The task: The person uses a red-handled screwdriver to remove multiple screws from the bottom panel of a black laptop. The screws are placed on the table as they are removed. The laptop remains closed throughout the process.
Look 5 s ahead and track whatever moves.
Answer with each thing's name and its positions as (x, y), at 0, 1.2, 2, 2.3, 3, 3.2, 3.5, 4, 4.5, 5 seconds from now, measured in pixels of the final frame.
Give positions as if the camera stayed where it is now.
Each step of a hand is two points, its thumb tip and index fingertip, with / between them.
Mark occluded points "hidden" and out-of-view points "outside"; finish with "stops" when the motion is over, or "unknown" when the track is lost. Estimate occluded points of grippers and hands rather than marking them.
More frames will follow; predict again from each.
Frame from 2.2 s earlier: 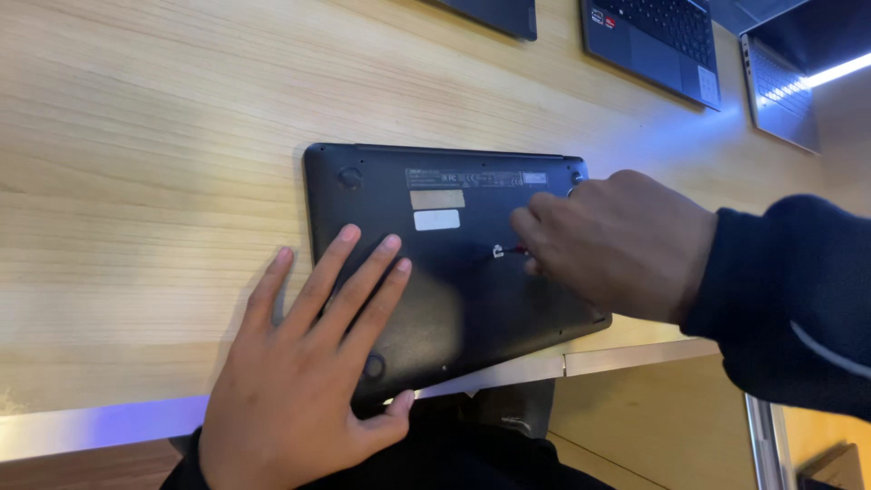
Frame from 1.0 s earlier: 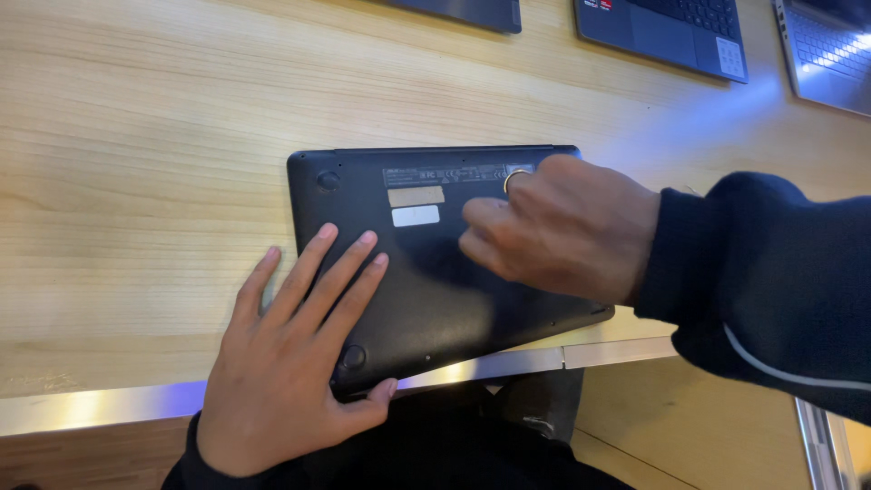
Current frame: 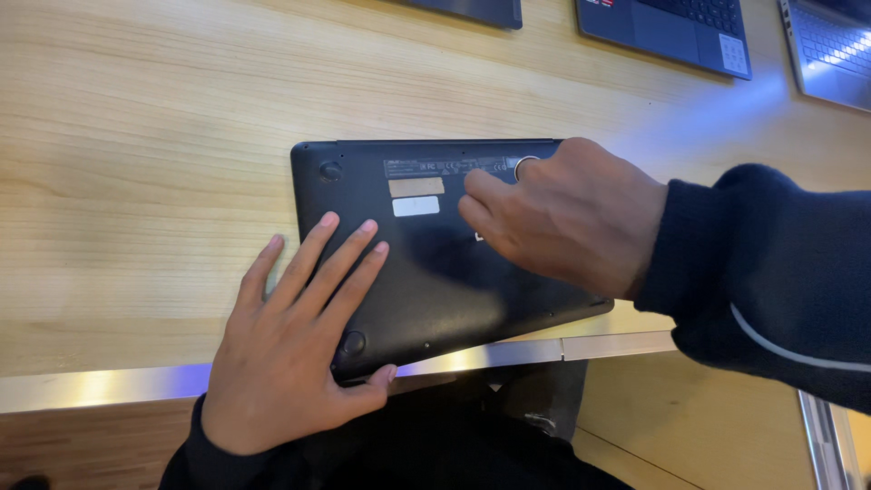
red-handled screwdriver: hidden (696, 372) (707, 391) (688, 353) (665, 324) (653, 318) (644, 317) (621, 310) (616, 312) (618, 317)
left hand: (397, 366)/(384, 247) (637, 369)/(639, 356) (643, 187)/(636, 182) (510, 274)/(516, 243) (410, 349)/(380, 264) (407, 345)/(377, 263) (405, 345)/(371, 262) (403, 344)/(369, 265) (402, 346)/(367, 267) (404, 348)/(366, 273)
right hand: (497, 201)/(517, 215) (693, 382)/(699, 362) (706, 390)/(698, 393) (692, 360)/(677, 347) (660, 325)/(656, 316) (652, 319)/(649, 313) (652, 316)/(656, 313) (634, 315)/(657, 316) (640, 311)/(662, 328) (641, 326)/(662, 344)

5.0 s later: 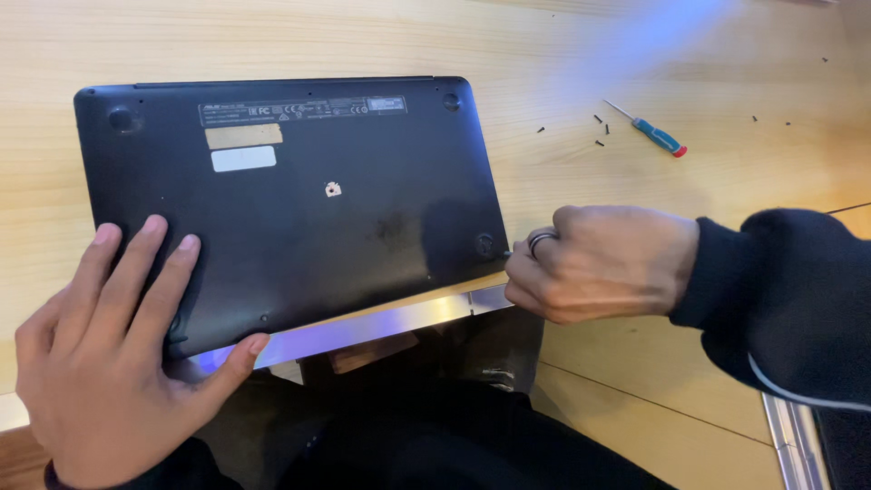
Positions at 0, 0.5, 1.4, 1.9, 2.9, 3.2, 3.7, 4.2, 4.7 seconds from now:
red-handled screwdriver: (508, 255) (505, 255) hidden hidden (521, 252) (521, 254) (520, 256) (526, 255) (517, 258)
right hand: (531, 260)/(555, 276) (549, 255)/(555, 273) (535, 259)/(557, 277) (553, 246)/(522, 264) (531, 274)/(575, 256) (586, 232)/(539, 243) (535, 275)/(553, 244) (516, 264)/(577, 265) (523, 248)/(556, 248)

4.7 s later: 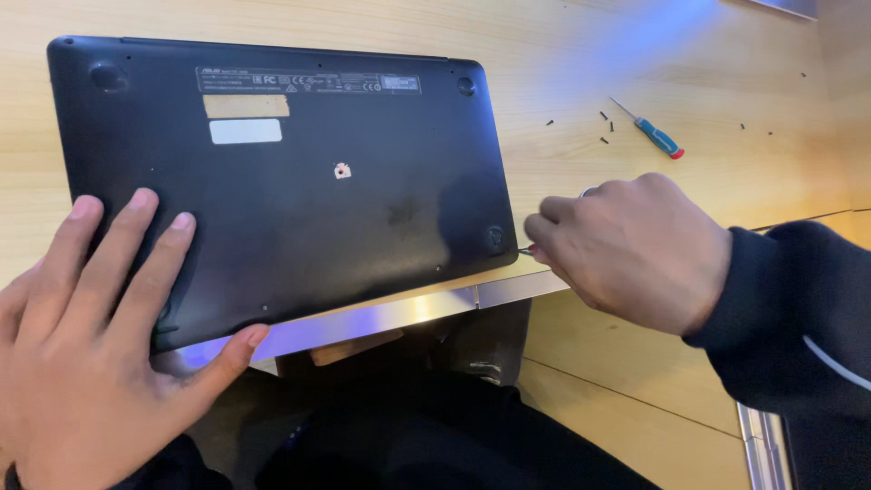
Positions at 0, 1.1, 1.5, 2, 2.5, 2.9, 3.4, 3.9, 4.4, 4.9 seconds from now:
red-handled screwdriver: (531, 252) (525, 250) (527, 253) (530, 251) (534, 250) (588, 248) (615, 319) (605, 304) (640, 289) (641, 278)
small black screw: hidden hidden hidden hidden hidden (536, 247) (569, 308) (580, 221) (587, 163) (592, 120)
left hand: (255, 323)/(183, 225) (256, 330)/(181, 230) (258, 328)/(182, 229) (264, 328)/(188, 230) (267, 326)/(191, 228) (258, 323)/(179, 226) (574, 320)/(576, 306) (630, 286)/(609, 292) (589, 122)/(593, 116) (597, 130)/(595, 117)
right hand: (538, 242)/(570, 244) (535, 249)/(581, 255) (535, 249)/(585, 253) (577, 243)/(562, 249) (591, 238)/(565, 242) (592, 254)/(625, 245) (596, 341)/(585, 310) (596, 304)/(583, 302) (635, 288)/(619, 293) (645, 291)/(624, 269)

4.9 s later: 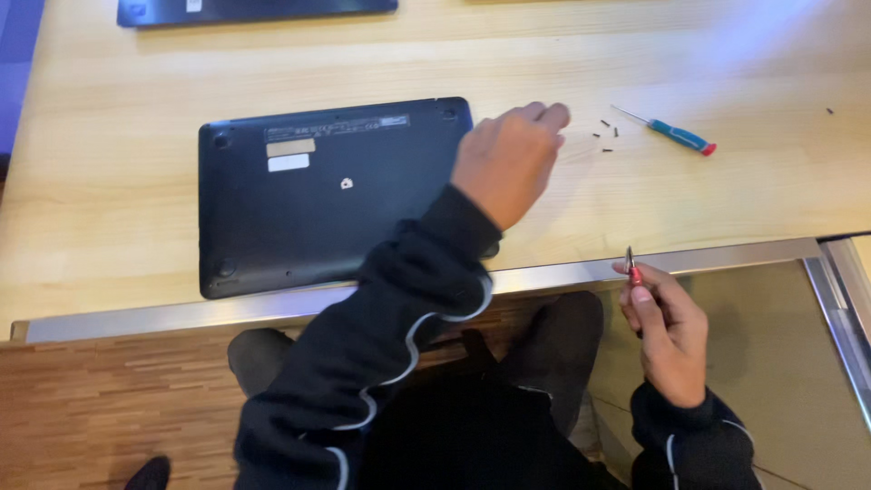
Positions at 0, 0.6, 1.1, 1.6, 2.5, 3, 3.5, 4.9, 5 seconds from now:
red-handled screwdriver: (636, 275) (455, 245) (432, 245) (432, 246) (428, 246) (428, 246) (425, 249) (428, 237) (450, 241)
left hand: (555, 138)/(551, 128) (254, 250)/(226, 207) (243, 248)/(222, 207) (239, 245)/(221, 205) (237, 244)/(215, 205) (242, 243)/(221, 205) (243, 245)/(222, 207) (243, 242)/(244, 215) (307, 259)/(299, 224)
right hand: (638, 288)/(619, 268) (458, 250)/(458, 244) (433, 249)/(457, 243) (432, 247)/(480, 255) (422, 263)/(461, 251) (418, 249)/(463, 253) (424, 250)/(452, 251) (425, 247)/(448, 239) (443, 252)/(462, 250)

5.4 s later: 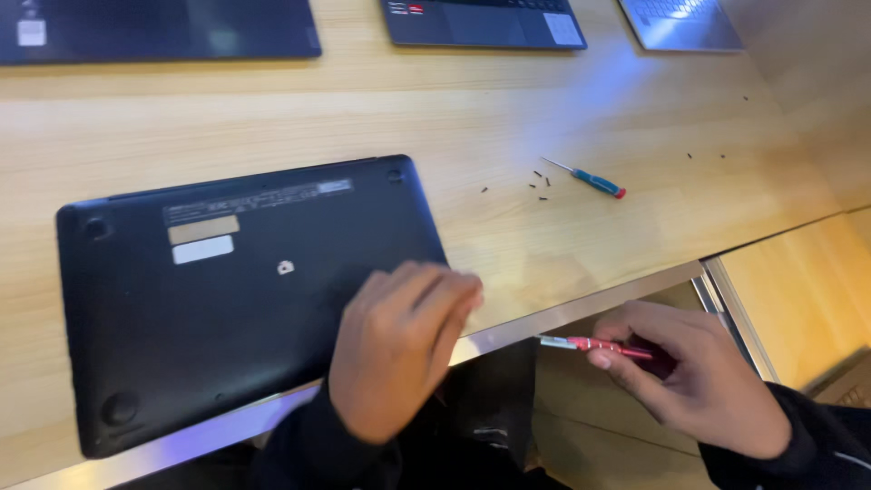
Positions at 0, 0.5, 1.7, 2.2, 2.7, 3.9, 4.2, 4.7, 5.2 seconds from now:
red-handled screwdriver: (602, 347) (616, 338) (228, 381) (219, 379) (221, 372) (245, 370) (186, 398) (227, 379) (264, 371)
left hand: (476, 297)/(473, 284) (462, 171)/(457, 174) (130, 418)/outside (108, 420)/outside (151, 410)/outside (150, 409)/outside (148, 405)/outside (151, 414)/outside (144, 407)/outside
right hand: (593, 354)/(600, 358) (609, 340)/(608, 347) (238, 383)/(242, 369) (224, 387)/(259, 369) (227, 387)/(265, 370) (246, 392)/(283, 388) (183, 405)/(225, 399) (236, 375)/(276, 390) (299, 377)/(300, 386)

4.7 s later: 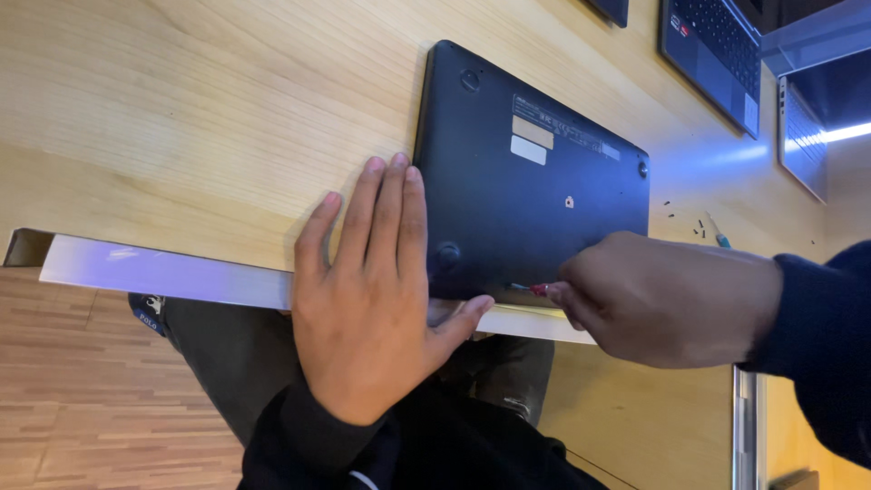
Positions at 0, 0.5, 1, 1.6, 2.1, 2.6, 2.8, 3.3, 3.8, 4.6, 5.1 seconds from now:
red-handled screwdriver: (540, 290) (538, 294) (531, 291) (539, 286) (537, 305) (534, 290) (530, 287) (546, 290) (541, 290) (532, 291) (625, 309)
left hand: (489, 291)/(409, 173) (480, 281)/(407, 163) (491, 288)/(409, 170) (482, 282)/(406, 162) (491, 257)/(402, 162) (491, 290)/(406, 167) (497, 286)/(405, 165) (511, 292)/(418, 171) (522, 305)/(430, 175) (530, 312)/(435, 177) (560, 321)/(554, 248)
right hand: (551, 290)/(618, 322) (599, 316)/(600, 324) (581, 296)/(588, 315) (544, 284)/(606, 307) (605, 305)/(593, 311) (582, 304)/(568, 279) (582, 307)/(593, 321) (556, 309)/(624, 321) (599, 284)/(582, 308) (605, 284)/(583, 289) (636, 324)/(670, 323)

